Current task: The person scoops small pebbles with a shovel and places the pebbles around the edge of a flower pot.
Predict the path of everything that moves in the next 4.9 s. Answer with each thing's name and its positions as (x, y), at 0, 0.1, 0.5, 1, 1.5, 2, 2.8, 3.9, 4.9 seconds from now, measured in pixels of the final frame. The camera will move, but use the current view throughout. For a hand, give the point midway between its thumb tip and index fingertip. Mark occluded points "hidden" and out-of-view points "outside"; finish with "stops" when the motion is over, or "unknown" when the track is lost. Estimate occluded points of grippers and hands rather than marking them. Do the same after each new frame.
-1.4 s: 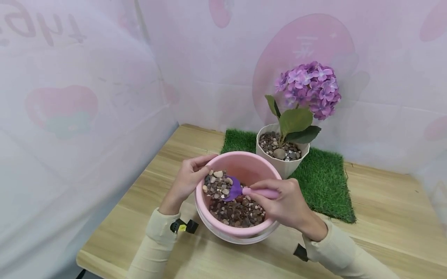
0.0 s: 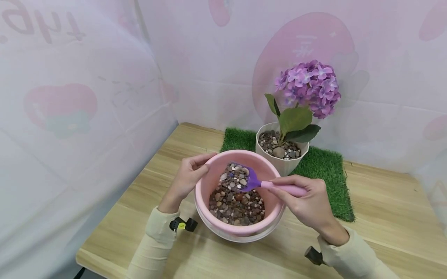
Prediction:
purple shovel with pink handle: (261, 184) (263, 183) (272, 181) (286, 176) (302, 165) (309, 157) (308, 153) stops
scoop of small pebbles: (235, 177) (237, 176) (246, 173) (260, 166) (277, 155) (286, 147) (287, 146) (286, 146) (287, 150)
right hand: (264, 188) (267, 188) (276, 185) (293, 180) (310, 169) (316, 161) (311, 155) stops

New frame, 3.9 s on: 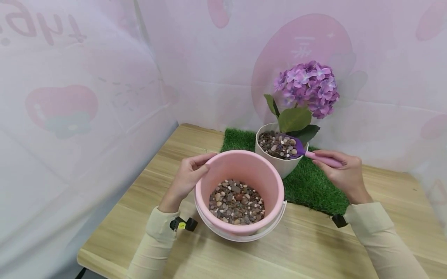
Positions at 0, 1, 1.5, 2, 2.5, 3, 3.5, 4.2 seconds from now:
purple shovel with pink handle: (305, 153) (307, 152) (310, 149) (309, 149) (309, 152) (313, 150) (334, 151) (385, 162)
right hand: (308, 158) (311, 157) (313, 155) (314, 157) (310, 157) (315, 158) (337, 156) (385, 168)

